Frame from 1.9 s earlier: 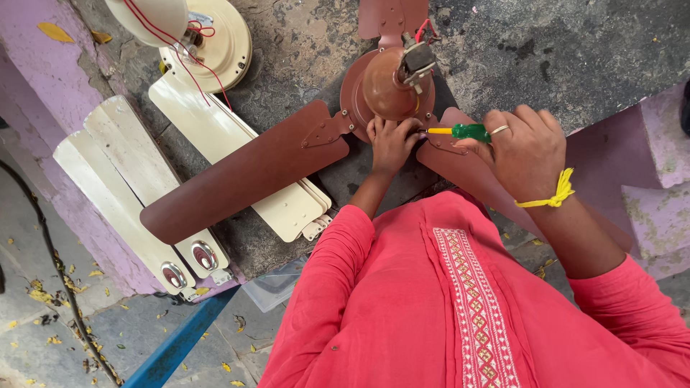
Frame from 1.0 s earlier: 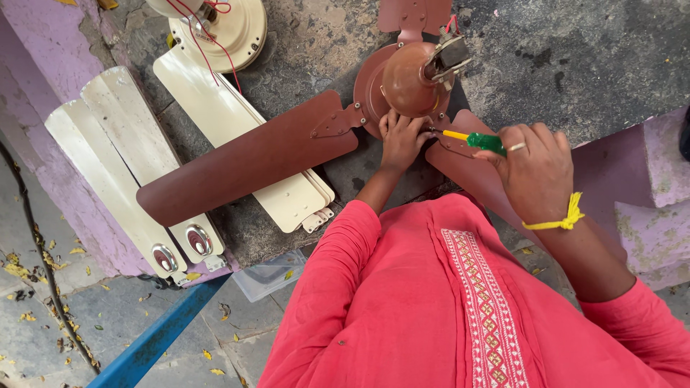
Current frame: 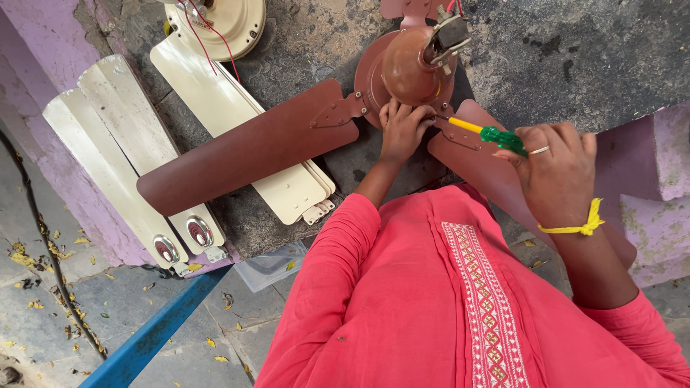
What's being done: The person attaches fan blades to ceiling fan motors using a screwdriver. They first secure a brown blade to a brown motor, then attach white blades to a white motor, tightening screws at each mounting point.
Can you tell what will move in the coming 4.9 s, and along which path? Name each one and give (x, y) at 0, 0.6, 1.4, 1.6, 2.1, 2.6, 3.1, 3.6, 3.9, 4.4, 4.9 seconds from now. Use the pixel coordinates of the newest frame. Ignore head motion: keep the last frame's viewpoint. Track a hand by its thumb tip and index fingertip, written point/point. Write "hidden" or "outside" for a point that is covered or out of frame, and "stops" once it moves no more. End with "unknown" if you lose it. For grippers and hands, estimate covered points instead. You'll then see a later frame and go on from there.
green and yellow screwdriver: (483, 131) (503, 130) (509, 71) stops
small metal screw: (434, 116) hidden hidden hidden (474, 126) (445, 135) (451, 131) (462, 117) stops
left hand: (433, 122)/(432, 115) (435, 125)/(431, 117) (431, 122)/(426, 115) (433, 125)/(431, 119) (435, 124)/(439, 117) (440, 135)/(442, 134) (448, 140)/(448, 129) (411, 136)/(435, 118) (404, 140)/(433, 123) (401, 142)/(433, 127) (414, 143)/(428, 125)
right hand: (494, 155)/(522, 140) (514, 152)/(538, 147) (449, 124)/(448, 117) (445, 124)/(445, 117) (478, 129)/(481, 128) (450, 140)/(454, 140) (453, 133)/(458, 132) (465, 118)/(472, 115) (466, 120)/(473, 120) stops

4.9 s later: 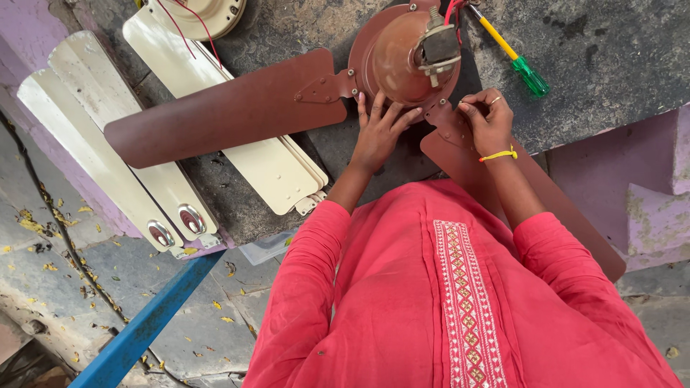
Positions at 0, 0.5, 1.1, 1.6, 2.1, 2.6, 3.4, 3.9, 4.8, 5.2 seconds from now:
green and yellow screwdriver: (513, 55) (513, 55) (513, 55) (513, 55) (513, 55) (513, 55) (503, 45) (506, 50) (495, 130) (462, 129)
brown ceiling fan: (404, 58) (404, 58) (405, 58) (397, 57) (397, 56) (399, 54) (393, 50) stops
small metal screw: (459, 102) (459, 98) (457, 99) (424, 107) hidden hidden hidden hidden hidden (424, 107)
left hand: (404, 126)/(419, 108) (403, 125)/(413, 107) (404, 122)/(419, 104) (394, 125)/(421, 106) (399, 123)/(412, 103) (400, 123)/(410, 102) (423, 107)/(425, 98) stops
right hand: (460, 104)/(468, 104) (461, 100)/(468, 102) (457, 101)/(466, 102) (424, 111)/(431, 109) (426, 109)/(428, 104) (435, 108)/(429, 101) (503, 75)/(511, 69) (511, 75)/(522, 56) (516, 147)/(531, 138) (481, 146)/(491, 129)

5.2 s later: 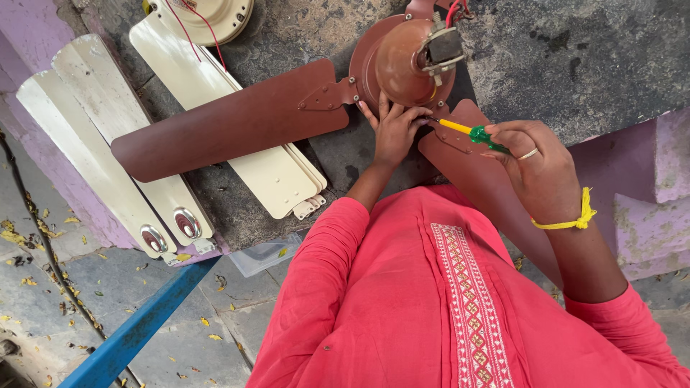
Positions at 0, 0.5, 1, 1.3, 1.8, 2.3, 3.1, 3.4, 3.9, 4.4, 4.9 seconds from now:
green and yellow screwdriver: (472, 131) (462, 133) (459, 124) (458, 130) (451, 131) (449, 134) (463, 130) (464, 126) (468, 136) (459, 130) (454, 136)
right hand: (485, 152)/(496, 135) (469, 155)/(491, 139) (483, 142)/(496, 128) (474, 150)/(504, 137) (471, 153)/(498, 134) (481, 156)/(480, 140) (475, 146)/(508, 135) (493, 137)/(513, 126) (488, 145)/(513, 144) (499, 139)/(498, 130) (491, 149)/(476, 135)

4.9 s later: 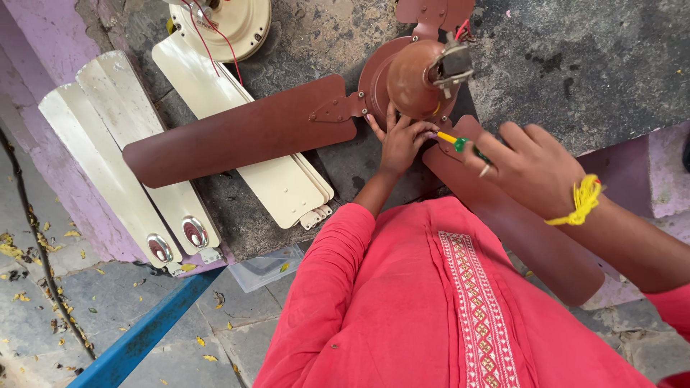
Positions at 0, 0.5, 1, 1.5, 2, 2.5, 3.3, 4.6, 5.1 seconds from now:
green and yellow screwdriver: (457, 142) (464, 139) (464, 132) (475, 138) (484, 153) (462, 136) (476, 136) (557, 145) (539, 87)
brown ceiling fan: (409, 83) (409, 81) (405, 83) (413, 85) (411, 80) (410, 88) (416, 81) (424, 87) (433, 89)
left hand: (432, 138)/(434, 131) (435, 138)/(433, 123) (433, 133)/(432, 128) (426, 143)/(431, 112) (424, 138)/(425, 111) (425, 139)/(428, 116) (427, 132)/(432, 114) (424, 135)/(451, 118) (416, 151)/(397, 127)
right hand: (492, 157)/(477, 143) (466, 152)/(501, 143) (486, 149)/(479, 133) (511, 138)/(514, 133) (494, 162)/(506, 159) (481, 145)/(482, 138) (491, 142)/(492, 128) (557, 163)/(574, 163) (528, 117)/(543, 100)

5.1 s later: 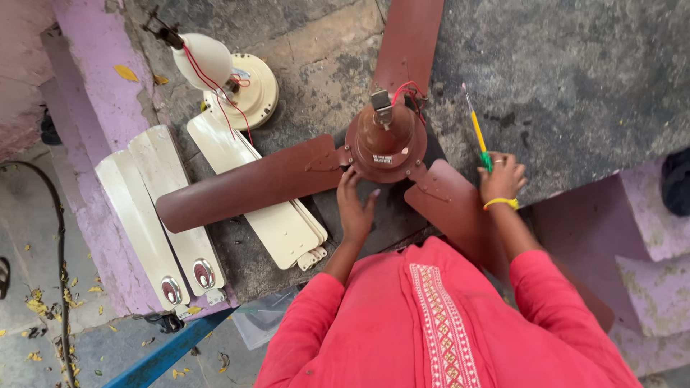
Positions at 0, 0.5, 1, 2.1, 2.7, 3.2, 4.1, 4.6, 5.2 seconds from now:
green and yellow screwdriver: (482, 145) (465, 151) stops
brown ceiling fan: (386, 142) (388, 133) (380, 134) (379, 143) (375, 147) (375, 142) (401, 139) (487, 77) (549, 16)
left hand: (378, 191)/(360, 171) (404, 118)/(382, 91) (404, 128)/(379, 101) (388, 148)/(376, 123) (389, 155)/(377, 125) (379, 146)/(370, 119) (364, 197)/(358, 205) (412, 135)/(413, 139) (456, 59)/(455, 65)
right hand: (480, 170)/(489, 156) (386, 139)/(383, 115) (407, 152)/(408, 143) (379, 140)/(386, 120) (382, 147)/(384, 129) (385, 139)/(385, 123) (407, 97)/(409, 109) outside/(562, 5) outside

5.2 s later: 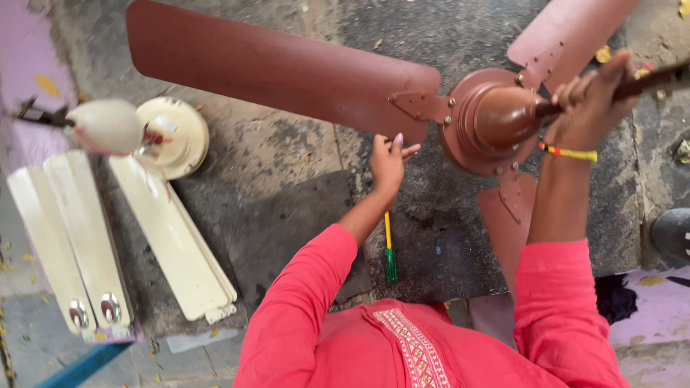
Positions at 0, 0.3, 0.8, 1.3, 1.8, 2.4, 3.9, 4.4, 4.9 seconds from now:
green and yellow screwdriver: (388, 241) (388, 241) (388, 241) (388, 241) (411, 187) (361, 190) (381, 160) stops
brown ceiling fan: (491, 122) (519, 77) (542, 29) stops
white fan motor with downrod: (167, 138) (167, 138) (167, 138) (167, 138) (167, 138) (167, 138) (172, 101) (304, 162) (306, 182)
left hand: (398, 136)/(397, 139) (426, 101)/(422, 102) (456, 47)/(447, 54) (410, 98)/(411, 94) (365, 205)/(365, 203) (282, 229)/(280, 226) (74, 61)/(90, 81) (245, 129)/(243, 152) (264, 211)/(238, 195)
right hand: (628, 57)/(604, 85) outside/(622, 22) unknown

